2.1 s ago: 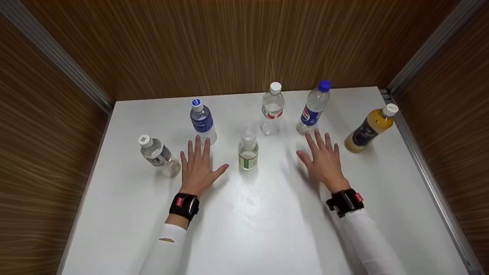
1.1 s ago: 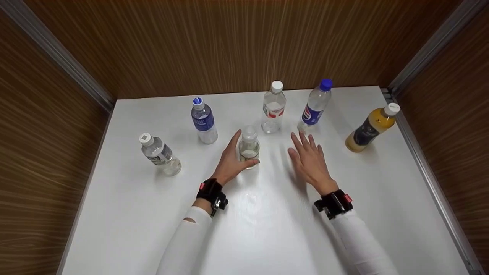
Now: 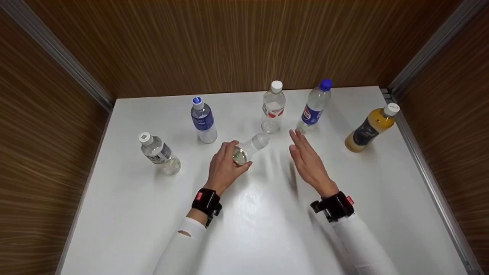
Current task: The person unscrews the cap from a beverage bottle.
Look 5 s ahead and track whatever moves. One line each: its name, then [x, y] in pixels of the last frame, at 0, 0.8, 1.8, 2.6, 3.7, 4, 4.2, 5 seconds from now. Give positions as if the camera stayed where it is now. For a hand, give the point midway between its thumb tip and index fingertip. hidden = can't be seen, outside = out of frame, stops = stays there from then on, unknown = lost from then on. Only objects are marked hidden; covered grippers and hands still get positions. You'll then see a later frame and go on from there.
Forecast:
clear bottle with green and white label: [240, 156] [241, 160] [246, 164] [246, 166] [239, 160] [239, 161] [240, 161] [246, 164]
translucent bottle cap: [261, 140] [273, 148] stops
left hand: [249, 152] [254, 156] [258, 161] [259, 164] [252, 157] [253, 157] [254, 158] [260, 160]
right hand: [295, 137] [277, 137] [275, 145] [272, 147] [276, 144] [275, 150] stops

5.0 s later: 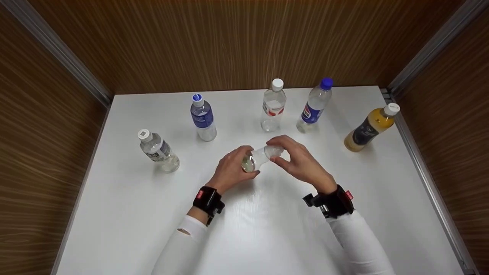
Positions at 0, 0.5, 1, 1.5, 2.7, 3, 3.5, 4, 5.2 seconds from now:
clear bottle with green and white label: [245, 163] [240, 160] [242, 164] [237, 162] [238, 164] [235, 162] [233, 162] [233, 160] [232, 142]
translucent bottle cap: [274, 150] [274, 153] [274, 153] [272, 153] [276, 152] [283, 156] [293, 164] [297, 167] [297, 171]
left hand: [260, 159] [255, 156] [257, 160] [252, 158] [254, 159] [248, 157] [245, 158] [245, 155] [243, 133]
right hand: [273, 149] [275, 148] [273, 152] [275, 146] [278, 152] [283, 155] [294, 161] [299, 164] [297, 153]

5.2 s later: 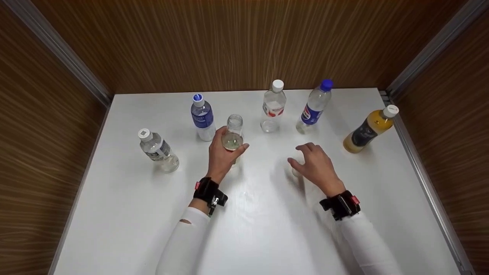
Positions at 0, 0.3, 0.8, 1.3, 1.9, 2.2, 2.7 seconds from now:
clear bottle with green and white label: [232, 142] [231, 132] [234, 129] [241, 128] stops
left hand: [243, 134] [240, 125] [242, 120] [247, 121] [248, 123] [237, 126] [208, 116]
right hand: [297, 153] [290, 151] [286, 150] [288, 152] [290, 153] [292, 152] [295, 152]

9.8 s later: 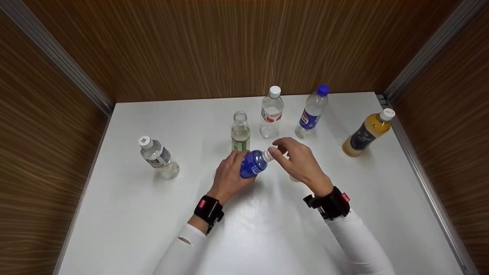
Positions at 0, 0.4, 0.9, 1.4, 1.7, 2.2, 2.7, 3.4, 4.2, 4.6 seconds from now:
right hand: [276, 145] [274, 150] [275, 154] [274, 144] [274, 149] [272, 153] [273, 155] [274, 157] [274, 144] [273, 154]

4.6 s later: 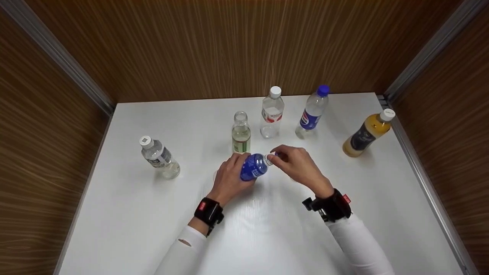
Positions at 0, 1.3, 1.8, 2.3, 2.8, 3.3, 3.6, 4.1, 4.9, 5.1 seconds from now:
blue-labeled Pocari Sweat bottle: [247, 169] [240, 167] [239, 166] [239, 165] [238, 165] [228, 157] [215, 146] [207, 131] [212, 133] [211, 134]
white bottle cap with blue top: [272, 158] [287, 162] [285, 172] [282, 176] stops
left hand: [257, 165] [248, 163] [246, 162] [245, 162] [245, 161] [238, 153] [224, 140] [215, 126] stops
right hand: [273, 154] [287, 162] [286, 171] [286, 175] [285, 176] [282, 171] [284, 168] [287, 166] stops

